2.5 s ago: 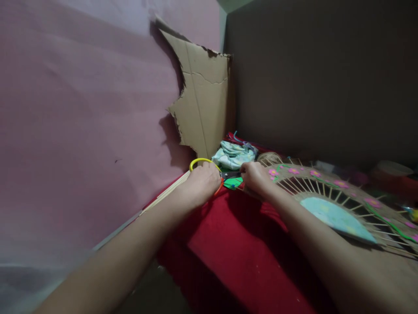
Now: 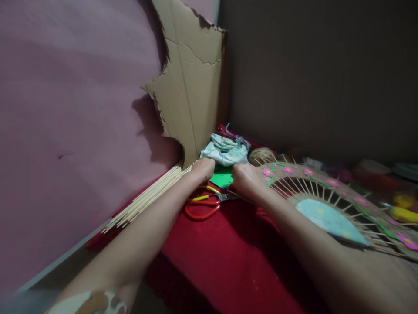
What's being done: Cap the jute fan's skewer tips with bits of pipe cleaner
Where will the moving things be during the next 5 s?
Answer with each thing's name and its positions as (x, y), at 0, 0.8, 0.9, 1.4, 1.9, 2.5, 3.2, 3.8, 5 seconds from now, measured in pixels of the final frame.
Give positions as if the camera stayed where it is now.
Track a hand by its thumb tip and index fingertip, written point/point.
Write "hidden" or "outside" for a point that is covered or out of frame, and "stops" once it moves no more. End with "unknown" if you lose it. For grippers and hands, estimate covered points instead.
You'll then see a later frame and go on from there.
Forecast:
blue pipe cleaner piece: hidden (235, 165) (234, 167) (243, 167) stops
left hand: (212, 170)/(212, 170) (231, 171)/(233, 174) (235, 172)/(236, 175) (240, 170)/(242, 169) (241, 169)/(243, 167) (240, 172)/(242, 171) stops
right hand: (234, 177)/(234, 177) (241, 179)/(236, 180) (243, 178)/(237, 180) (257, 165)/(250, 165) (247, 166)/(245, 166) stops

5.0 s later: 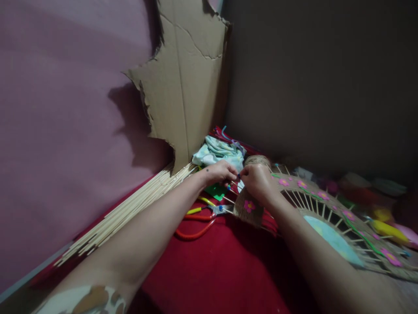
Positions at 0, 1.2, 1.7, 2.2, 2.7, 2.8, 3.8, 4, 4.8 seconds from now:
scissors with red and yellow handles: (208, 214) (208, 214) (208, 214) (208, 214) (203, 208) (200, 204) (204, 200) (203, 199) (207, 191)
left hand: (238, 181)/(237, 182) (239, 175)/(238, 177) (236, 175)/(234, 176) (208, 192)/(207, 194) (190, 213)/(193, 210) (188, 211)/(188, 207) (193, 215)/(192, 218) (197, 212)/(200, 217) (209, 206)/(195, 207)

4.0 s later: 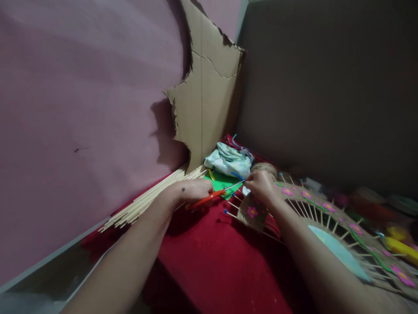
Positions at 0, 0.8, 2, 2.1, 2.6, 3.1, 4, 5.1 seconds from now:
blue pipe cleaner piece: (240, 178) (239, 178) hidden hidden hidden (236, 163) stops
left hand: (207, 205)/(209, 210) (217, 201)/(206, 201) (212, 205)/(206, 205) (212, 205)/(204, 204) (223, 197)/(216, 194) (239, 184)/(243, 187) (237, 188)/(242, 189) (228, 166)/(233, 165)

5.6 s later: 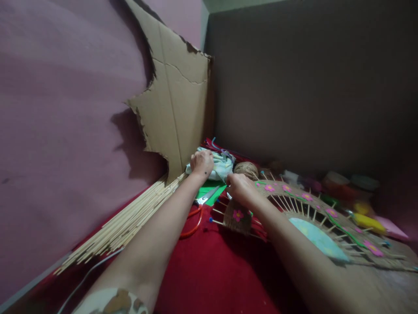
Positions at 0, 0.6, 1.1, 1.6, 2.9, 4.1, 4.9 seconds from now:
blue pipe cleaner piece: (215, 156) (214, 159) (227, 163) (232, 167) (235, 175) (232, 177) (234, 173)
left hand: (211, 156)/(212, 158) (208, 162)/(209, 162) (228, 169)/(229, 167) (230, 172)/(229, 170) (234, 180)/(235, 176) (229, 180)/(230, 179) (236, 170)/(234, 172)
right hand: (230, 188)/(228, 185) (251, 167)/(249, 170) (244, 181)/(241, 182) (243, 180)/(239, 180) (242, 174)/(239, 174) (242, 176)/(237, 178) (242, 176)/(235, 178)

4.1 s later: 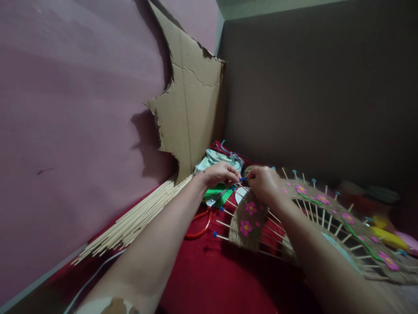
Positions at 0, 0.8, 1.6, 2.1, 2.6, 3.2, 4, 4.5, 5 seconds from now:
left hand: (239, 183)/(240, 182) (246, 173)/(244, 174) (241, 182)/(240, 184) (240, 175)/(245, 180) (250, 178)/(245, 179) (245, 182)/(246, 183) (246, 180)/(245, 185) (216, 199)/(212, 199) (197, 214)/(200, 206)

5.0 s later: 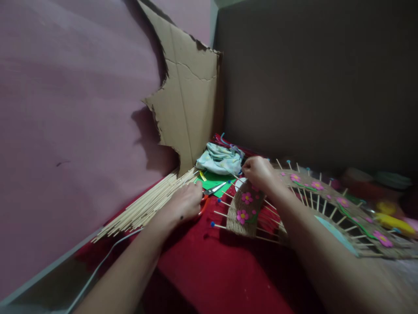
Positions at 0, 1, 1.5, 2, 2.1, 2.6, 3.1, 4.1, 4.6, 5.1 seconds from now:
scissors with red and yellow handles: (205, 194) (218, 180) (222, 182) (233, 183) (235, 183) (235, 183) (236, 185) (227, 188) (224, 189) hidden
jute and skewer fan with pink flowers: (300, 204) (306, 208) (306, 209) (308, 209) (308, 209) (308, 209) (308, 209) (307, 210) (306, 211) (309, 214)
left hand: (198, 202)/(200, 195) (204, 186)/(206, 184) (206, 183)/(208, 183) (217, 185)/(214, 183) (218, 185)/(215, 185) (217, 185)/(216, 187) (220, 182)/(218, 186) unknown

